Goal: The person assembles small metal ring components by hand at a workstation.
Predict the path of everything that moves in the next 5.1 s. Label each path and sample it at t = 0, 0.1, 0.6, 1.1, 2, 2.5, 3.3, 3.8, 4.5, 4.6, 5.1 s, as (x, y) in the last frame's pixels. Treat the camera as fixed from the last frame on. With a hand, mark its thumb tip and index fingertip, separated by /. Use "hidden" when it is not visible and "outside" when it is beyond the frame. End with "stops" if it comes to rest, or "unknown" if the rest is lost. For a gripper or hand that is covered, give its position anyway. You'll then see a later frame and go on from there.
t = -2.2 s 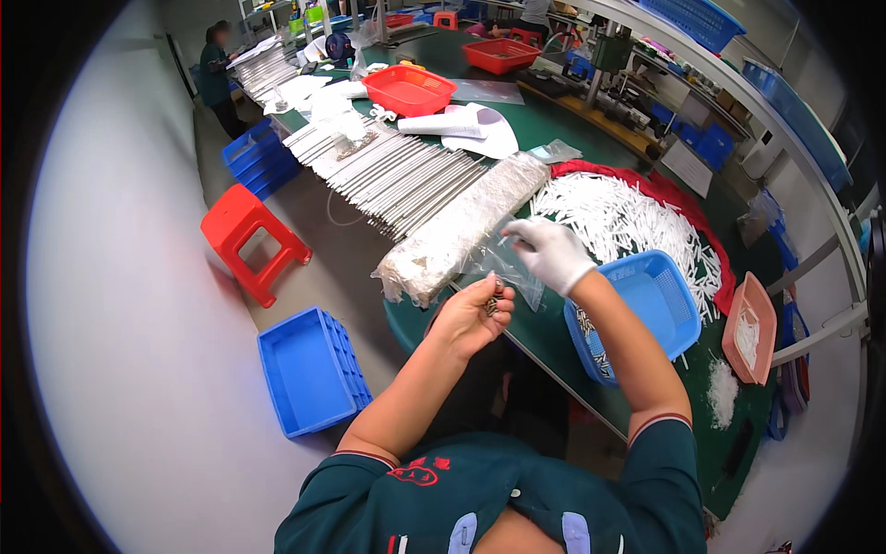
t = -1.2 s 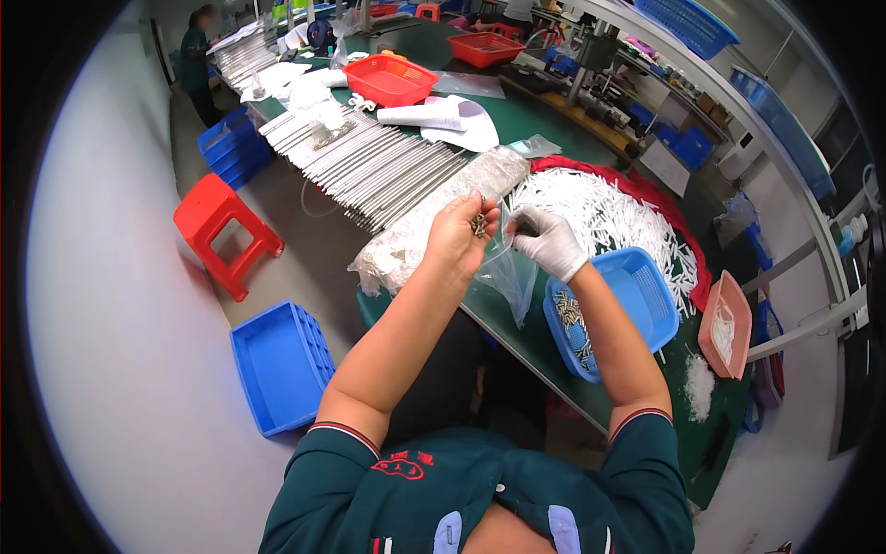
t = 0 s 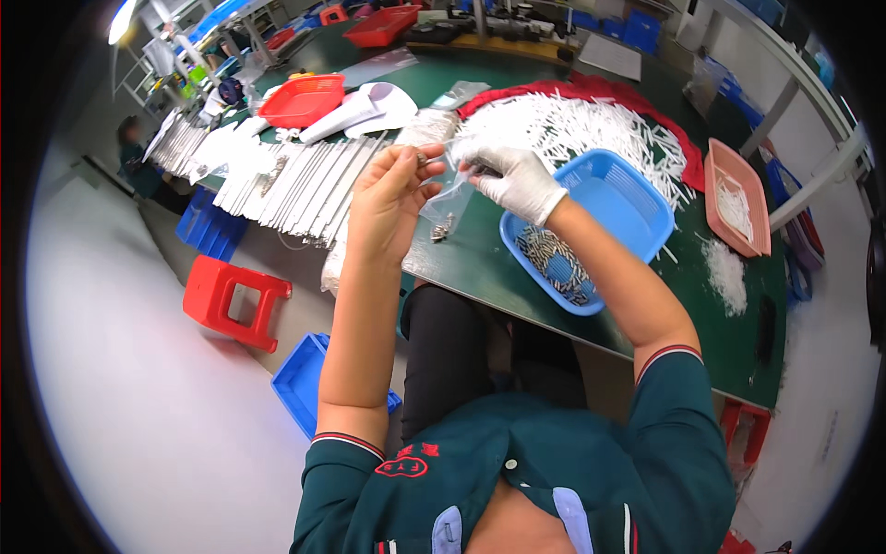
blue plastic basket: (588, 230) (588, 230) (588, 230) (588, 230) (588, 230) (575, 231) (545, 264) (550, 259) (538, 295) (525, 318) (500, 380)
clear plastic bag: (448, 197) (451, 195) (481, 213) stops
left hand: (406, 151)/(419, 152) (408, 169)/(420, 172) (496, 242)/(500, 247) (551, 261)/(551, 269) (545, 227)/(545, 231) (506, 233)/(504, 235) (469, 221)/(474, 222) (474, 221)/(479, 224) (443, 272)/(449, 276) (429, 289)/(436, 293) (427, 345)/(431, 348)
right hand: (475, 178)/(463, 163) (489, 176)/(478, 157) (545, 241)/(540, 231) (532, 230)/(513, 201) (555, 227)/(554, 213) (643, 204)/(654, 197) (633, 260)/(639, 265) (636, 259)/(640, 262) (625, 302)/(634, 305) (612, 334)/(623, 337) (572, 409)/(586, 413)

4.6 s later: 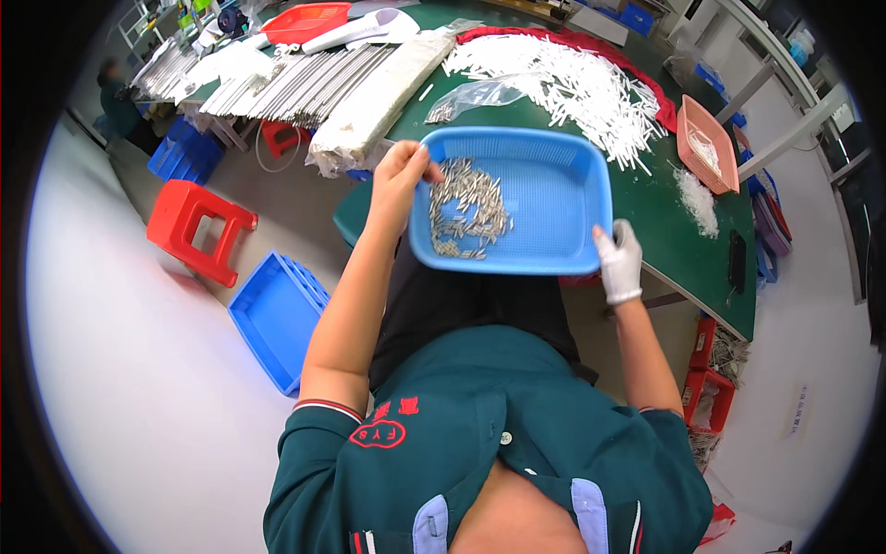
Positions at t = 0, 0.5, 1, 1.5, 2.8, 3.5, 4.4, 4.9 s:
blue plastic basket: (511, 201) (480, 272) stops
left hand: (423, 151)/(429, 159) (413, 208)/(416, 214) (444, 209)/(446, 213) (449, 249)/(454, 255) (475, 266)/(483, 256) (473, 267)/(478, 258) (467, 260)/(472, 257) (456, 258)/(463, 255)
right hand: (595, 227)/(605, 235) (554, 311)/(568, 319) (564, 258)/(575, 254) (483, 252)/(478, 245) (490, 262)/(493, 252) (485, 273)/(491, 260) (483, 261)/(484, 249) (472, 242)/(476, 240)

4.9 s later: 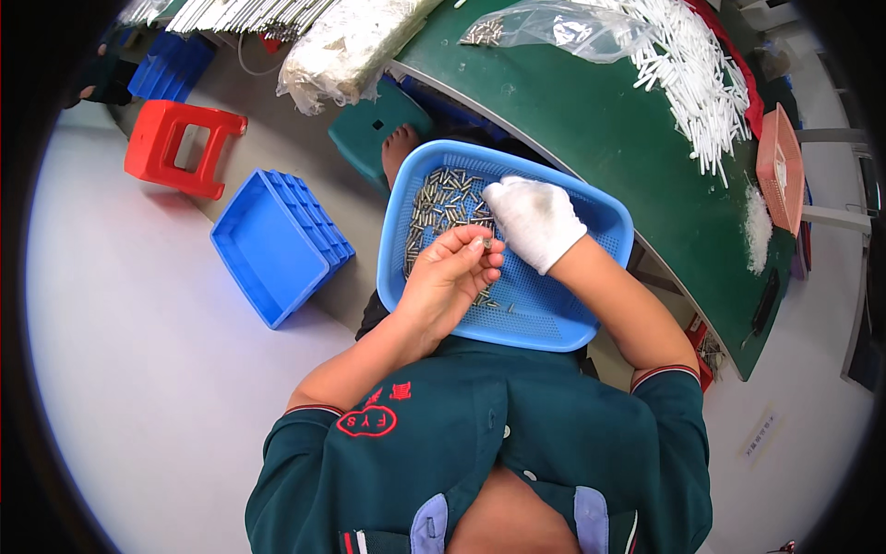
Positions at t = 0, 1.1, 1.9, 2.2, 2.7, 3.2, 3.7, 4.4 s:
small metal ring: (487, 244) (511, 264) (506, 263) (504, 262) (498, 262) (514, 279) (516, 281) (501, 259)
left hand: (479, 240)/(488, 234) (503, 261)/(511, 257) (509, 268)/(518, 269) (498, 261)/(509, 256) (488, 257)/(496, 253) (506, 270)/(515, 270) (506, 274)/(515, 273) (493, 254)/(500, 253)
right hand: (500, 208)/(505, 206) (526, 268)/(530, 258) (524, 285)/(536, 269) (522, 270)/(525, 257) (503, 223)/(490, 217) (494, 229)/(488, 219) (494, 231)/(489, 222) (524, 259)/(522, 253)

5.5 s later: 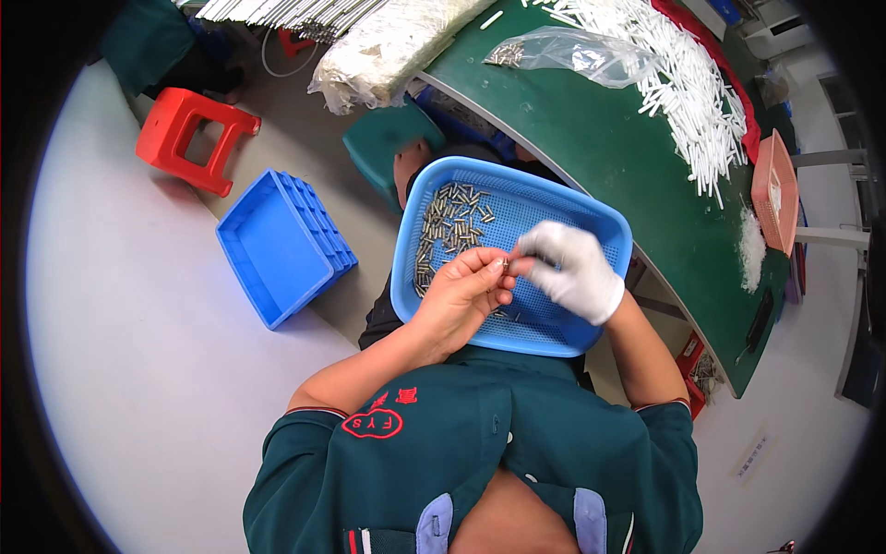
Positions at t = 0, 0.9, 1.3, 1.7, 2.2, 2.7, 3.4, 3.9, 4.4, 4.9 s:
small metal ring: (505, 263) (502, 263) (504, 262) (509, 267) (507, 270) (499, 261) (487, 248) (501, 264) stops
left hand: (498, 262)/(509, 259) (494, 260)/(502, 255) (496, 259)/(503, 255) (502, 264)/(508, 262) (503, 264)/(513, 265) (490, 253)/(503, 254) (476, 247)/(483, 242) (491, 259)/(498, 254) (497, 261)/(503, 261) (495, 261)/(508, 262)
right hand: (522, 260)/(524, 248) (503, 229)/(505, 222) (525, 261)/(524, 261) (522, 270)/(525, 272) (517, 274)/(519, 265) (513, 266)/(516, 251) (504, 259)/(504, 257) (523, 262)/(522, 255) (512, 268)/(518, 256) (509, 277)/(519, 262)

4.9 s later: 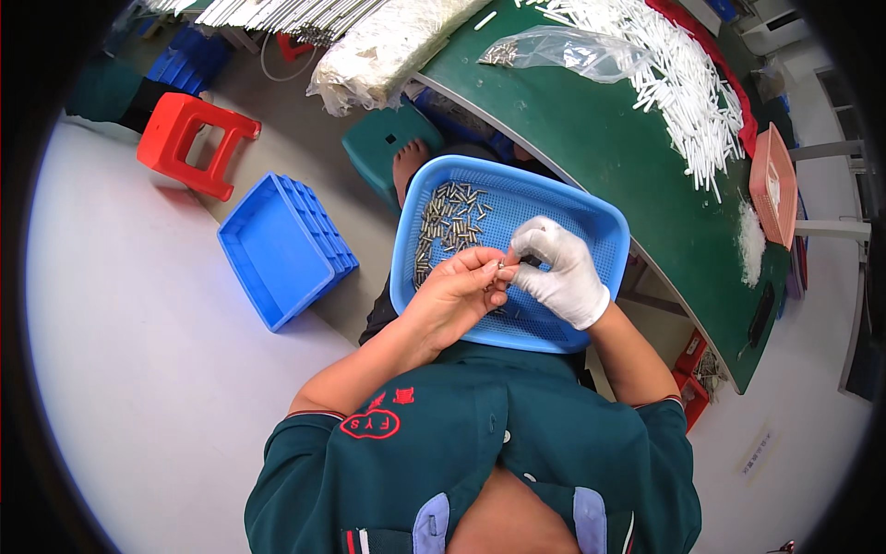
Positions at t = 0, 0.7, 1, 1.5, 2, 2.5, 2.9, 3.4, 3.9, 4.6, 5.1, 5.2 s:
right hand: (507, 273)/(516, 257) (499, 225)/(499, 217) (518, 241)/(514, 236) (510, 264)/(510, 251) (510, 269)/(516, 255) (489, 230)/(484, 221) (495, 236)/(495, 229) (516, 262)/(512, 252) (512, 268)/(513, 257) (507, 275)/(517, 259) (492, 221)/(492, 211) (489, 220)/(491, 213)

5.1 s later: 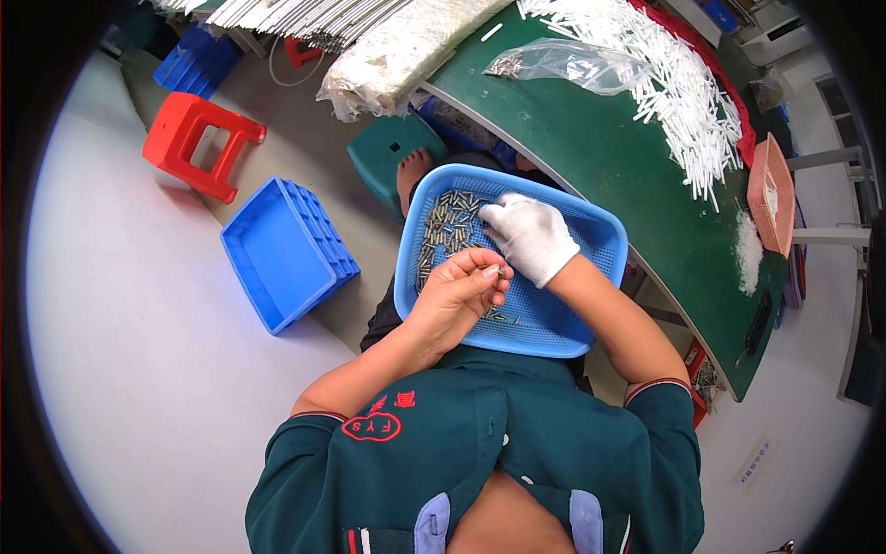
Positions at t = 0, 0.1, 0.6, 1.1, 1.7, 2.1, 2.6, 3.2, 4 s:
right hand: (494, 229)/(494, 219) (492, 228)/(493, 221) (516, 262)/(515, 253) (516, 272)/(515, 261) (511, 274)/(516, 259) (490, 228)/(480, 218) (499, 229)/(502, 226) (510, 259)/(520, 256) (500, 277)/(514, 260)

